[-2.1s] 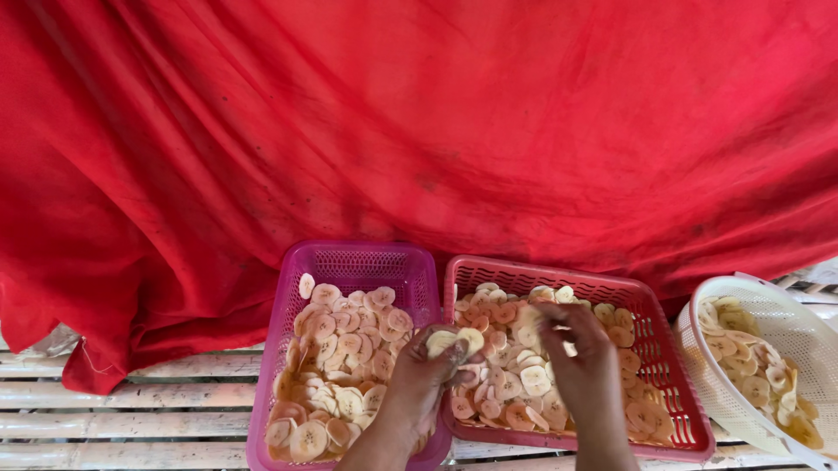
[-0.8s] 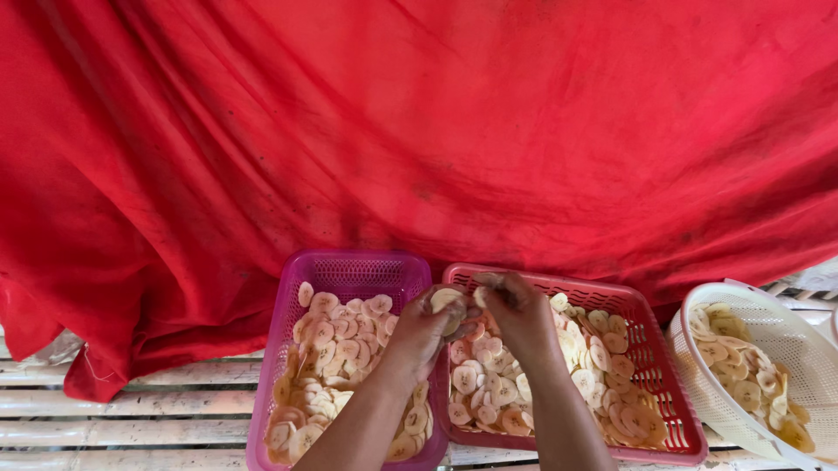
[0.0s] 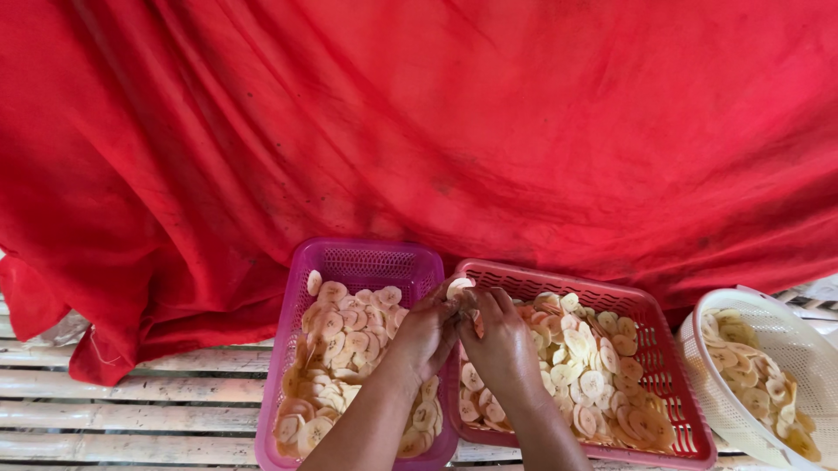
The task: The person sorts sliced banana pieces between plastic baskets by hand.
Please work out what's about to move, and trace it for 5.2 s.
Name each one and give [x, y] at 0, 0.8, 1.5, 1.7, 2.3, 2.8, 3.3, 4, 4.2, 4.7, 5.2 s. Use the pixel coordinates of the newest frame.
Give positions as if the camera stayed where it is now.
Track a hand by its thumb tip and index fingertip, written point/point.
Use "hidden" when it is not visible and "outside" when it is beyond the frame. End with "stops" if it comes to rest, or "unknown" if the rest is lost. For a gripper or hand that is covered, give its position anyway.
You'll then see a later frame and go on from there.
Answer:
bunch of banana slices: [460, 289] [467, 297] [464, 298] [464, 300] [467, 300] [476, 301] [477, 300] [507, 309] hidden hidden hidden
left hand: [451, 300]/[463, 274] [456, 297]/[466, 276] [450, 302]/[464, 282] [452, 302]/[467, 284] [458, 304]/[472, 292] [462, 304]/[474, 294] [459, 303]/[472, 296] [477, 312]/[480, 306] [415, 293]/[424, 278] [388, 311]/[401, 307] [464, 299]/[471, 290]
right hand: [465, 319]/[474, 289] [574, 303]/[572, 285] [473, 329]/[474, 304] [469, 330]/[477, 305] [477, 321]/[482, 305] [558, 306]/[566, 293] [503, 309]/[501, 299] [516, 313]/[511, 307] [566, 296]/[564, 288] [544, 300]/[540, 289] [485, 290]/[471, 282]

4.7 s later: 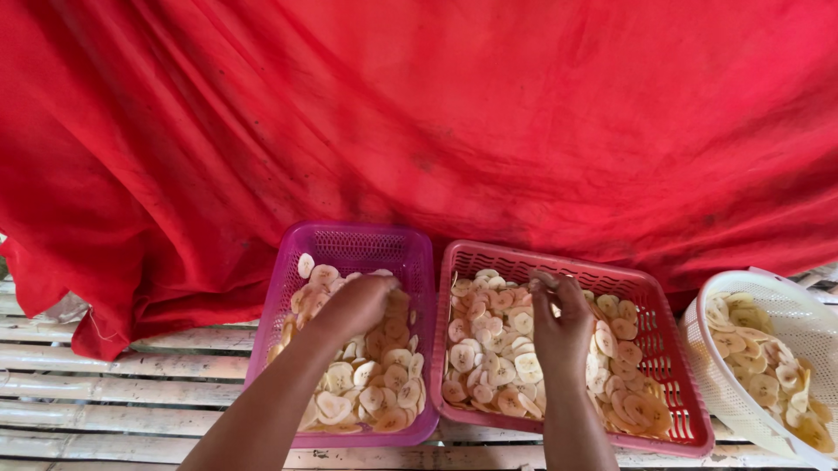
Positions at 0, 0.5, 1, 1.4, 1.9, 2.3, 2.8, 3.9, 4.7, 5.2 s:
bunch of banana slices: hidden [458, 284] [459, 285] [457, 273] [466, 273] [500, 267] hidden hidden hidden hidden
bunch of banana slices: hidden hidden hidden hidden hidden hidden hidden [457, 279] [445, 271] [442, 270]
left hand: [382, 298]/[396, 294] [451, 285]/[461, 276] [452, 284]/[460, 278] [444, 271]/[452, 265] [451, 277]/[454, 266] [366, 279]/[375, 255] [390, 295]/[391, 281] [446, 266]/[456, 256] [438, 269]/[437, 254] [443, 273]/[443, 266]
right hand: [537, 288]/[534, 277] [475, 277]/[463, 269] [472, 285]/[468, 267] [483, 279]/[477, 263] [470, 285]/[466, 257] [514, 266]/[503, 252] [506, 265]/[501, 254] [474, 276]/[470, 259] [494, 275]/[489, 264] [519, 258]/[515, 249]

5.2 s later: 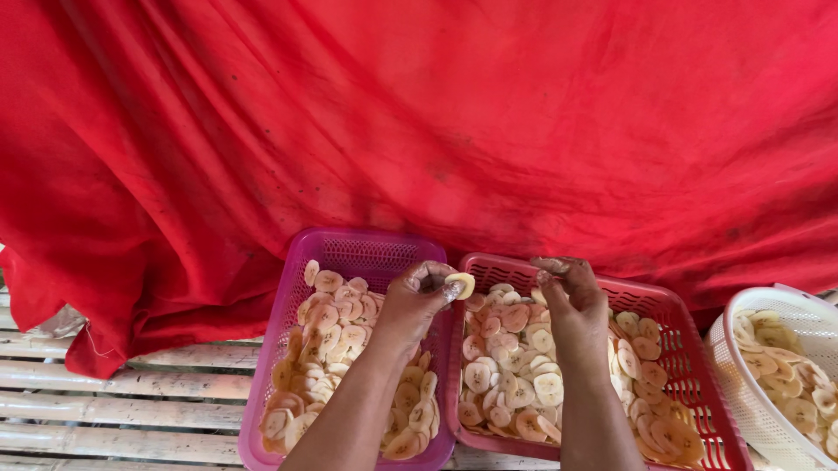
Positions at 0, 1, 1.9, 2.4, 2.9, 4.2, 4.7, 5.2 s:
bunch of banana slices: hidden hidden [381, 295] [459, 322] [450, 282] [466, 284] [469, 290] [492, 299]
left hand: [460, 287]/[461, 280] [378, 326]/[360, 285] [383, 273]/[386, 247] [453, 325]/[461, 261] [447, 292]/[437, 256] [459, 295]/[455, 261] [461, 298]/[467, 270] [483, 309]/[482, 300]
right hand: [542, 272]/[538, 263] [562, 267]/[559, 260] [513, 283]/[507, 276] [474, 312]/[470, 294] [478, 309]/[474, 288] [481, 305]/[476, 286] [499, 292]/[491, 285] [567, 277]/[570, 263]

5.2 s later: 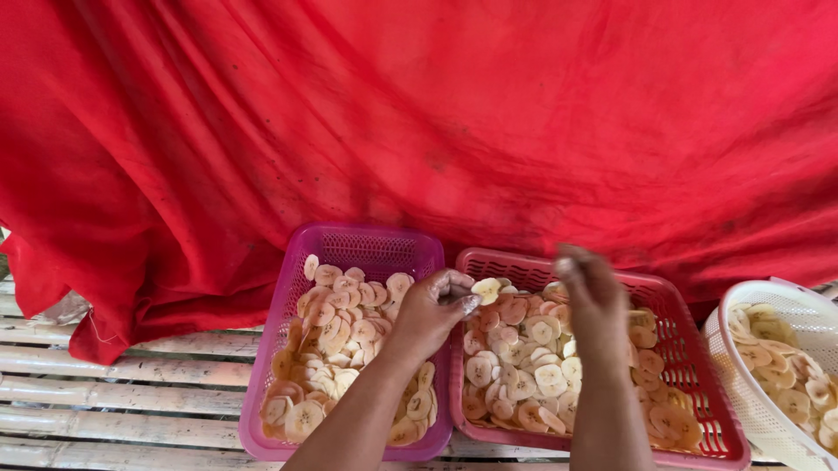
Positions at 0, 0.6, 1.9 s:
left hand: [477, 301]/[476, 291] [304, 307]/[307, 300] [380, 355]/[395, 330]
right hand: [561, 270]/[565, 255] [616, 257]/[611, 264] [504, 285]/[499, 275]

